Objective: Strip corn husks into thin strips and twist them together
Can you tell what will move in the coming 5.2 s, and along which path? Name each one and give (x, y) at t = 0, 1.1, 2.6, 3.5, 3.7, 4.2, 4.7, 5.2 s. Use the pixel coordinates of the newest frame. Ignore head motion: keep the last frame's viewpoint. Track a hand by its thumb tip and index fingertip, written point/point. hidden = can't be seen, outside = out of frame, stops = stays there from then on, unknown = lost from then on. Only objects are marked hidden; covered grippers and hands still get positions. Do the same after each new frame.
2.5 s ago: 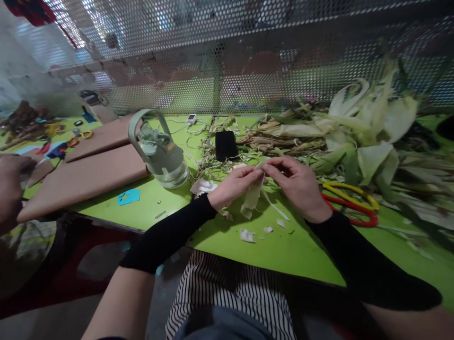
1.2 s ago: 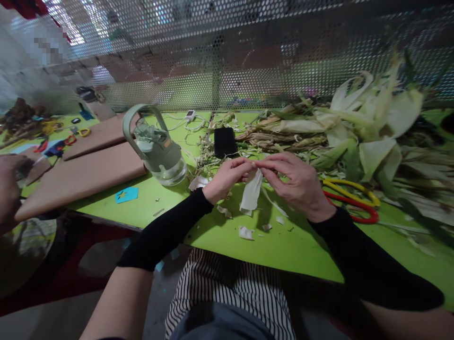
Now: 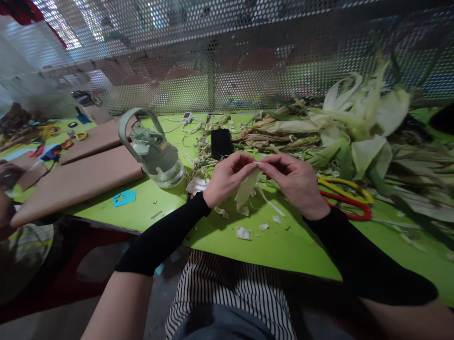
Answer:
left hand: (259, 163)/(254, 164) (260, 166)/(255, 168) (254, 168)/(250, 172) (255, 166)/(251, 171) (255, 166)/(250, 171) (256, 167)/(250, 174) (253, 169)/(249, 173) (254, 166)/(250, 170)
right hand: (255, 164)/(256, 165) (257, 165)/(257, 165) (257, 169)/(251, 170) (252, 167)/(253, 166) (254, 167)/(252, 167) (256, 169)/(252, 170) (257, 173)/(249, 174) (251, 168)/(254, 168)

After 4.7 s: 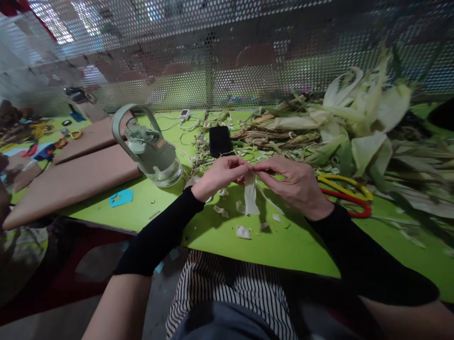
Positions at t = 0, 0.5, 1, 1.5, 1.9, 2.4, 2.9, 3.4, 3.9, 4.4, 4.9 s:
pale corn husk strip: (250, 190) (244, 186) (241, 186) (241, 184) (241, 184) (243, 184) (241, 184) (244, 181) (244, 179) (247, 177) (244, 179)
left hand: (253, 167)/(249, 171) (254, 164)/(250, 168) (254, 162)/(246, 172) (253, 160)/(249, 168) (254, 161)/(248, 171) (258, 161)/(247, 172) (256, 165)/(250, 170) (263, 163)/(248, 171) (260, 160)/(251, 168) (258, 162)/(250, 170) (258, 165)/(250, 170)

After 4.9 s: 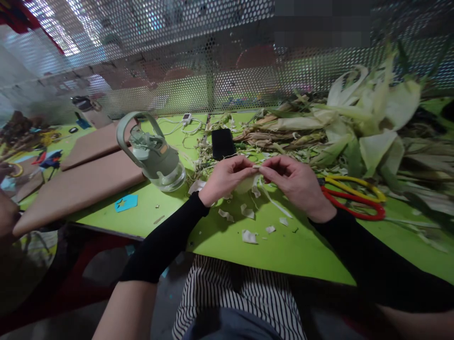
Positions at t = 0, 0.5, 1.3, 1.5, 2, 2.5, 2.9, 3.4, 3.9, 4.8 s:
pale corn husk strip: (248, 182) (252, 183) (261, 183) (261, 183) (258, 181) (256, 184) (257, 185) (255, 181) stops
left hand: (262, 168)/(254, 173) (259, 164)/(256, 169) (261, 167)/(255, 167) (260, 168)/(256, 167) (261, 167)/(256, 163) (269, 168)/(254, 174) (267, 167)/(254, 174) (264, 167)/(255, 169) (258, 166)/(253, 168) (268, 170)/(252, 176)

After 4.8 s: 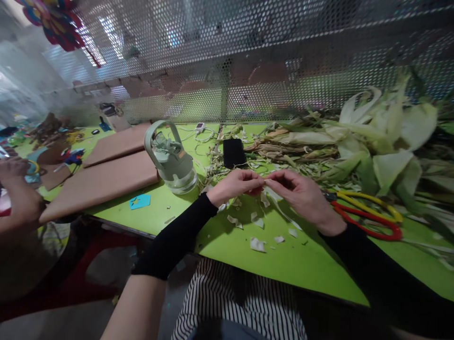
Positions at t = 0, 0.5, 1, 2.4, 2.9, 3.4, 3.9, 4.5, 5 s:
pale corn husk strip: (267, 188) (268, 188) (268, 187) (259, 178) (255, 162) (253, 157) (249, 153) (251, 151) (255, 152)
scissors with red and yellow handles: (356, 211) (356, 211) (356, 211) (356, 211) (346, 199) (359, 183) (379, 159) (276, 193) (277, 193)
left hand: (279, 181)/(263, 186) (275, 179)/(262, 181) (275, 181)/(263, 181) (255, 172)/(254, 175) (255, 159)/(247, 161) (252, 155)/(245, 157) (246, 152)/(241, 154) (244, 155)/(241, 154) (248, 155)/(242, 157)
right hand: (263, 180)/(263, 180) (263, 178)/(263, 178) (266, 176)/(267, 177) (278, 182)/(278, 189) (355, 204)/(356, 204) unknown

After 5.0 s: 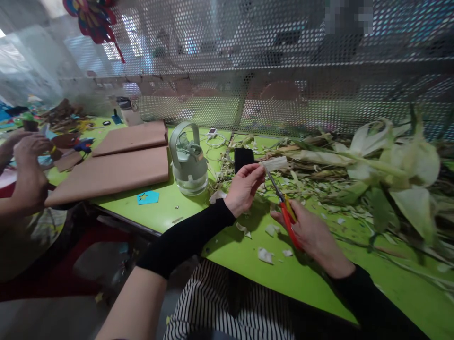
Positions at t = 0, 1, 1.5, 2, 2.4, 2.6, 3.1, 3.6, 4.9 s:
pale corn husk strip: (272, 164) (265, 167) (275, 179) (277, 197) (280, 195) (281, 194) (297, 185) (293, 184) (295, 191)
scissors with red and yellow handles: (286, 207) (287, 208) (341, 210) (353, 222) stops
left hand: (264, 166)/(257, 167) (268, 167)/(263, 169) (280, 179)/(271, 179) (279, 201)/(273, 191) (289, 195)/(275, 191) (285, 197)/(278, 193) (232, 182)/(235, 183) (246, 192)/(249, 194) (267, 192)/(267, 182)
right hand: (266, 205)/(283, 214) (274, 206)/(282, 218) (332, 199)/(336, 206) (277, 197)/(278, 199) (281, 195)/(280, 195) (280, 195)/(279, 193) (296, 186)/(297, 185) (292, 184)/(296, 185) (294, 190)/(294, 190)

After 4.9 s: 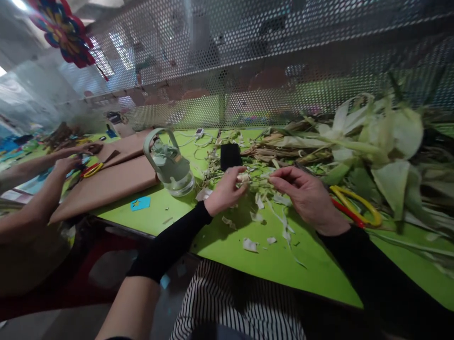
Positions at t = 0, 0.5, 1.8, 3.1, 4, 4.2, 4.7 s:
pale corn husk strip: (268, 178) (258, 182) (260, 184) (257, 191) (260, 185) stops
left hand: (249, 183)/(249, 172) (264, 182)/(258, 175) (260, 186)/(257, 181) (253, 189)/(253, 189) (262, 185)/(256, 187) stops
right hand: (265, 177)/(269, 177) (257, 182)/(261, 183) (260, 183)/(260, 184) (254, 186)/(258, 189) (258, 188)/(260, 190) (259, 189)/(258, 190) (260, 185)/(262, 189)

